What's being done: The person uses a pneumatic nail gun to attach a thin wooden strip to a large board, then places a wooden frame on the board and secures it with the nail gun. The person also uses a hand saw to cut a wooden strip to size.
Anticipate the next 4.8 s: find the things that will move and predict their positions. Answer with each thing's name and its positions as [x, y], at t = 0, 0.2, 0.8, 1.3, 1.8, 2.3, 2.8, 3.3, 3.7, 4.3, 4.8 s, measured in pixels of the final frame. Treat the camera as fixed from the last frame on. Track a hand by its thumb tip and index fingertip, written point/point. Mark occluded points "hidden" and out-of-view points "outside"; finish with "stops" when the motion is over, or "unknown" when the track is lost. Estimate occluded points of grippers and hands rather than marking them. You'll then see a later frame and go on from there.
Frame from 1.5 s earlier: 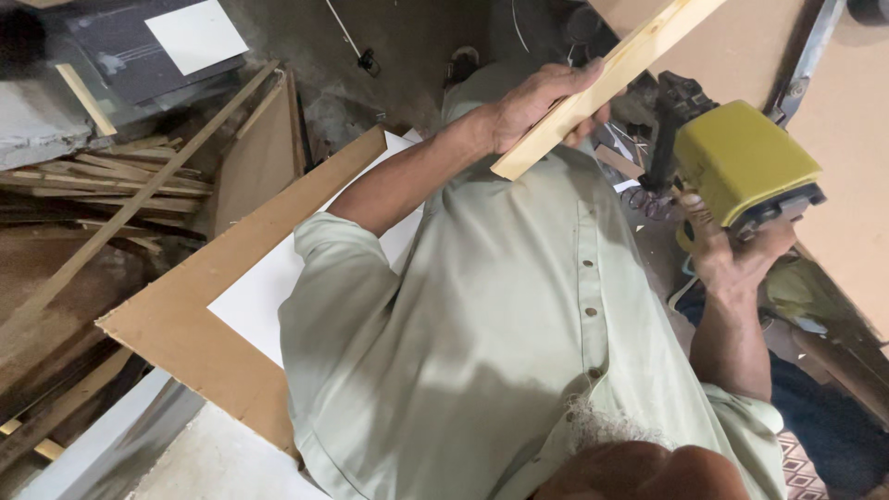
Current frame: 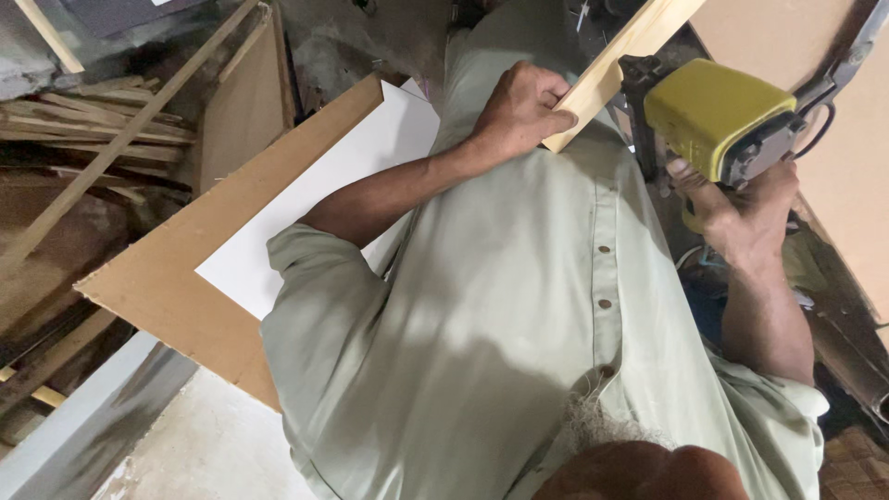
yellow pneumatic nail gun: [708, 121] [738, 125] [824, 123] [794, 104] [811, 43] [814, 27] [878, 24] [839, 42] [833, 41] [818, 42] [809, 33]
pale wooden strip: [628, 58] [648, 54] outside outside outside outside outside outside outside outside outside
left hand: [569, 118]/[571, 107] [574, 114]/[580, 96] outside outside [590, 0]/outside [591, 1]/outside [591, 7]/outside outside outside outside outside
right hand: [678, 179]/[689, 158] [705, 158]/[721, 135] [759, 172]/[787, 150] [760, 130]/[786, 108] [755, 79]/[774, 59] [765, 70]/[778, 53] [811, 70]/[828, 54] [788, 77]/[810, 58] [785, 89]/[802, 69] [765, 73]/[776, 57] [769, 88]/[784, 69]

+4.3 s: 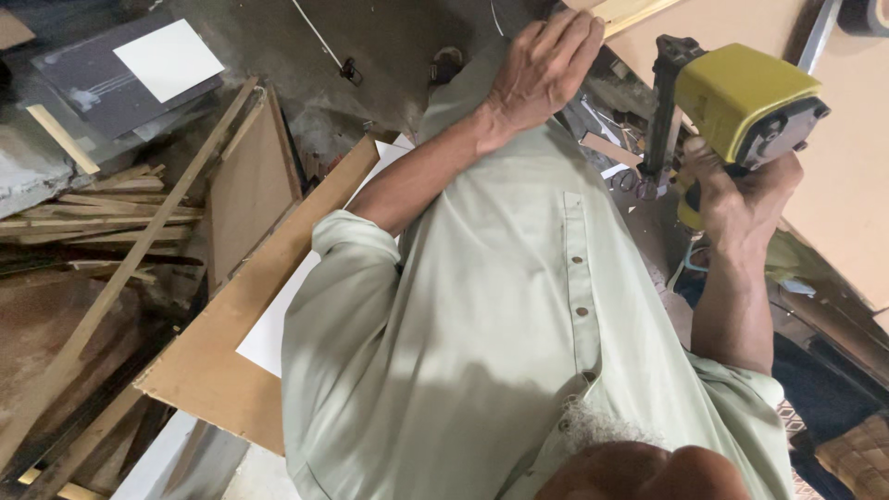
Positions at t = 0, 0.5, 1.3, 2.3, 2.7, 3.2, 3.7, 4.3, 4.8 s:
yellow pneumatic nail gun: [732, 106] [722, 99] [717, 104] [664, 101] [666, 104] [694, 115] [701, 109] [690, 109] [691, 116]
pale wooden strip: [628, 11] [614, 7] [594, 44] [603, 60] [605, 62] [602, 52] [598, 34] [590, 32] [617, 29]
left hand: [583, 55]/[594, 20] [585, 37]/[586, 15] [560, 75]/[554, 73] [571, 98]/[561, 90] [575, 99]/[564, 91] [568, 85]/[565, 62] [582, 45]/[573, 37] [583, 42]/[581, 23] [572, 48]/[582, 29]
right hand: [693, 134]/[700, 118] [699, 147]/[709, 129] [696, 138]/[701, 114] [651, 131]/[658, 125] [643, 145]/[647, 135] [666, 153]/[678, 134] [671, 148]/[682, 128] [664, 147]/[674, 133] [668, 159]/[665, 145]

